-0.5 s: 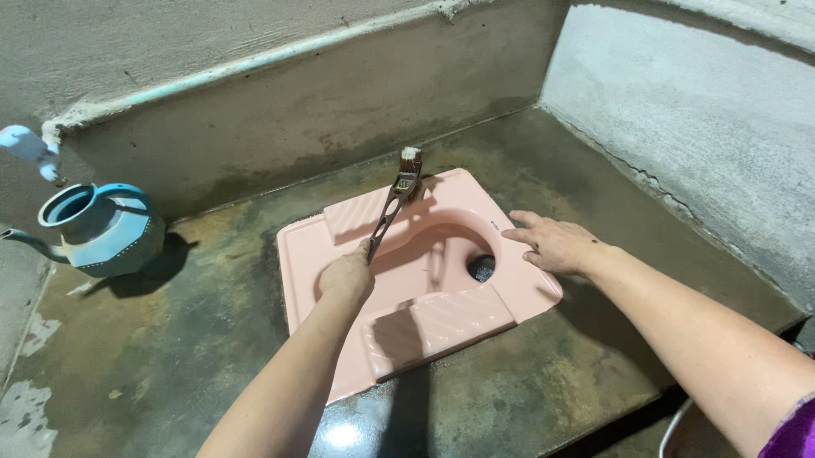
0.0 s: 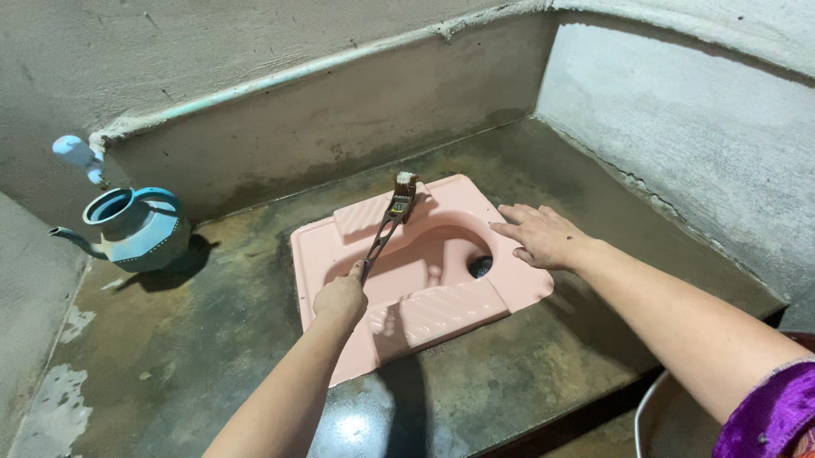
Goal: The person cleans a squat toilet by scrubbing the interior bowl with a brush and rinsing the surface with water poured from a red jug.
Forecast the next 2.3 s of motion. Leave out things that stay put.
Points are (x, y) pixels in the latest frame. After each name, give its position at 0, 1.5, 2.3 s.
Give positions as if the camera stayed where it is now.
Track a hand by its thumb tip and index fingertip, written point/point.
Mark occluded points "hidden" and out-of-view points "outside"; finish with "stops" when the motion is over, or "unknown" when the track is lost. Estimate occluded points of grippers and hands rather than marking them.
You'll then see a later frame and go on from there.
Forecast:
brown long-handled scrub brush: (388, 224) (393, 209) (371, 234)
left hand: (349, 294)/(359, 259) (363, 271)/(366, 243) (345, 308)/(337, 276)

